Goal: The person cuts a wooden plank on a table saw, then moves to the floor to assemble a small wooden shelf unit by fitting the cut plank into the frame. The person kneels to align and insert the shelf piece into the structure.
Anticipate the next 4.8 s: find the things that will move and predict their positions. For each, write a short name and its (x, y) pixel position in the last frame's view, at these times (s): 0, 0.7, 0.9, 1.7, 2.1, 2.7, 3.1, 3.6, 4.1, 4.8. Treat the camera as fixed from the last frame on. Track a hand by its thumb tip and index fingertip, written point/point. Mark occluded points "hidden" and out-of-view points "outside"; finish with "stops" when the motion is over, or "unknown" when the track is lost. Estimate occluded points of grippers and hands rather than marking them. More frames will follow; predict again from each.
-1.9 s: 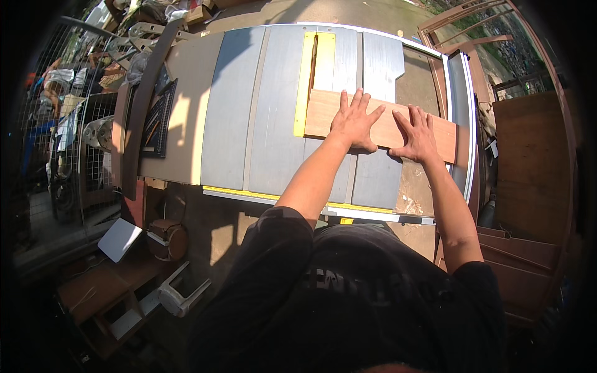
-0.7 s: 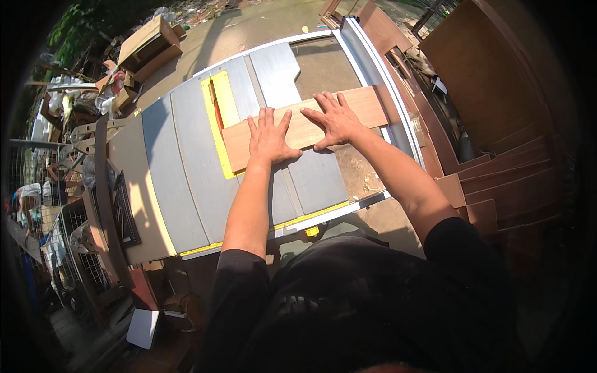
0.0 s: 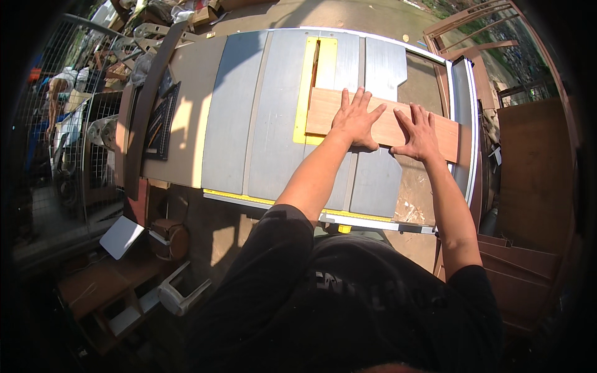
light reddish wooden plank: (384, 124) (386, 121) (387, 122) (384, 120) (386, 120) (384, 118) (384, 117) (383, 134) (387, 162) (393, 145)
left hand: (373, 145)/(384, 105) (371, 142)/(385, 102) (368, 142)/(381, 102) (366, 135)/(380, 98) (369, 134)/(383, 97) (371, 139)/(382, 99) (375, 139)/(384, 99) (372, 157)/(383, 116) (367, 185)/(379, 142) (356, 151)/(364, 140)
right hand: (393, 153)/(398, 110) (392, 151)/(398, 108) (388, 149)/(395, 107) (382, 144)/(391, 101) (384, 147)/(394, 102) (388, 148)/(395, 104) (391, 147)/(399, 104) (392, 163)/(397, 120) (380, 205)/(397, 170) (327, 302)/(326, 302)

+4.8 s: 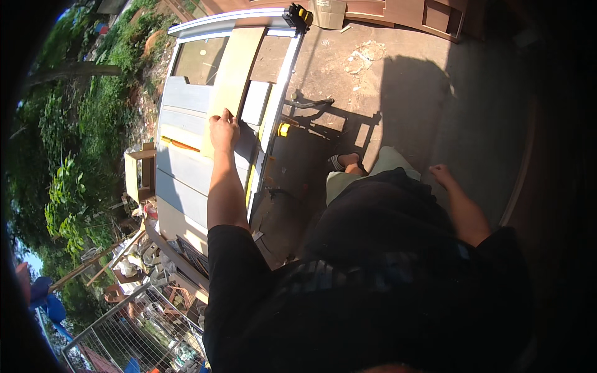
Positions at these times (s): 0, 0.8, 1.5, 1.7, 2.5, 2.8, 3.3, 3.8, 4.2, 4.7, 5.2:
light reddish wooden plank: (231, 86) (222, 86) (241, 82) (234, 96) (234, 92) (233, 97) (232, 97) (229, 96) (225, 96) (223, 93) (218, 93)
left hand: (234, 117)/(228, 110) (218, 122)/(219, 124) (249, 112)/(236, 116) (248, 117)/(231, 118) (252, 113)/(237, 118) (254, 102)/(218, 103) (251, 99)/(216, 97) (246, 97)/(214, 96) (244, 96)/(212, 95) unknown
right hand: (430, 167)/(434, 169) (418, 212)/(420, 212) (292, 119)/(294, 117) (293, 128)/(295, 127) (325, 117)/(329, 116) (328, 73)/(331, 71) (265, 84)/(230, 79) (257, 79)/(227, 74) (254, 77)/(224, 74) (248, 77)/(219, 74) (242, 75)/(214, 73)

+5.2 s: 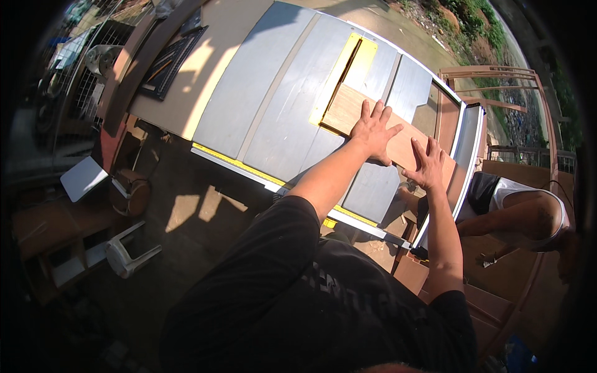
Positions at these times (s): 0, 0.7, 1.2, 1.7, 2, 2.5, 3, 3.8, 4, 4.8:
light reddish wooden plank: (392, 134) (396, 126) (396, 121) (398, 119) (398, 119) (398, 118) (398, 117) (401, 112) (400, 112) (393, 137)
right hand: (400, 174)/(415, 140) (404, 164)/(418, 131) (405, 160)/(419, 127) (406, 159)/(419, 125) (406, 158)/(419, 124) (406, 157)/(419, 123) (407, 156)/(419, 122) (410, 148)/(421, 114) (410, 150)/(421, 116) (400, 174)/(414, 139)

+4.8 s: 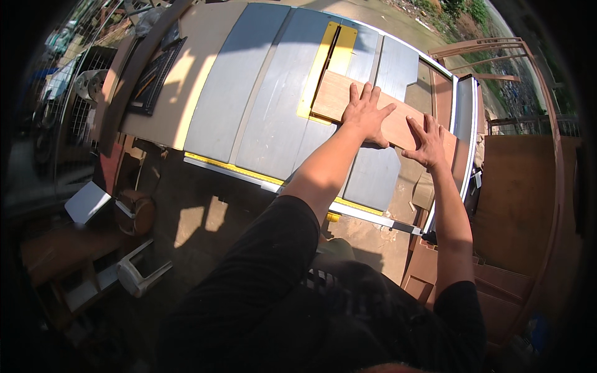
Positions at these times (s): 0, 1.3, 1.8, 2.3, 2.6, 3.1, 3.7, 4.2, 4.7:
light reddish wooden plank: (388, 118) (360, 184) (334, 184) (276, 167) (252, 177) (246, 171) (286, 164) (308, 165) (357, 161)
yellow adjustment knob: (333, 217) (333, 217) (333, 217) (333, 217) (336, 213) (342, 209) (347, 205) (342, 207) (335, 206)
left hand: (383, 144)/(394, 104) (319, 204)/(342, 166) (290, 212)/(310, 169) (230, 202)/(241, 159) (209, 206)/(218, 161) (225, 191)/(238, 152) (269, 189)/(290, 151) (293, 190)/(313, 151) (340, 185)/(362, 148)
right hand: (400, 156)/(410, 118) (417, 245)/(417, 242) (431, 232)/(430, 225) (333, 231)/(336, 227) (324, 198)/(328, 198) (333, 202)/(336, 202) (342, 199)/(347, 197) (334, 202)/(335, 206) (327, 204)/(329, 205)

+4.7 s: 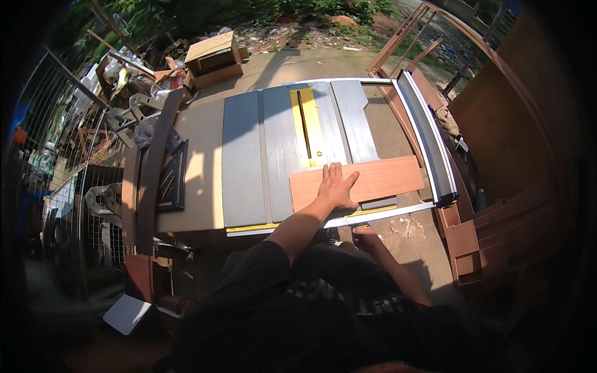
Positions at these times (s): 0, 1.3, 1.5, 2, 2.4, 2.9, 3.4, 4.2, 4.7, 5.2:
light reddish wooden plank: (358, 183) (374, 166) (371, 161) (371, 159) (370, 159) (374, 158) (374, 157) (373, 156) (370, 143) (368, 141)
left hand: (355, 206)/(356, 172) (369, 186)/(372, 157) (370, 183)/(373, 153) (371, 180)/(374, 150) (370, 180)/(373, 151) (366, 179)/(370, 150) (362, 178)/(367, 148) (358, 176)/(366, 146) (358, 160)/(363, 130) (353, 164)/(358, 133)
right hand: (353, 231)/(355, 231) (353, 238)/(350, 243) (356, 238)/(354, 243) (359, 240)/(357, 243) (353, 239)/(352, 241) (348, 239)/(347, 235) (341, 237)/(339, 231) (339, 231)/(341, 221) (344, 243)/(341, 245) (374, 218)/(373, 218)

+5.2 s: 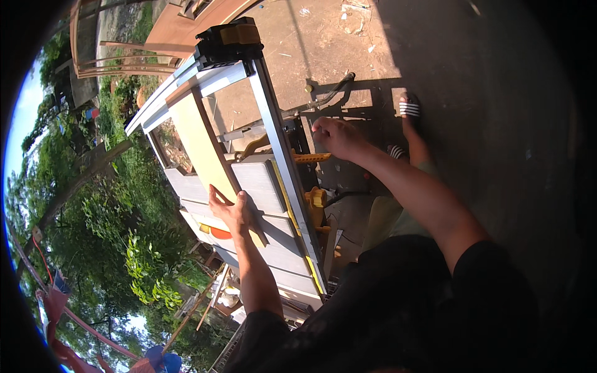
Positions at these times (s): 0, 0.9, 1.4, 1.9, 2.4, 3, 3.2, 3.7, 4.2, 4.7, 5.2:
light reddish wooden plank: (213, 173) (227, 172) stops
left hand: (243, 191)/(209, 186) (253, 175)/(220, 169) stops
right hand: (317, 136)/(319, 132) (339, 180)/(335, 168) (342, 176)/(338, 170) (339, 173)/(340, 170) (338, 176)/(336, 171) (340, 179)/(336, 174) (342, 177)/(341, 171) (334, 189)/(338, 183) (338, 184)/(343, 180) (342, 178)/(343, 175) (340, 180)/(338, 176)

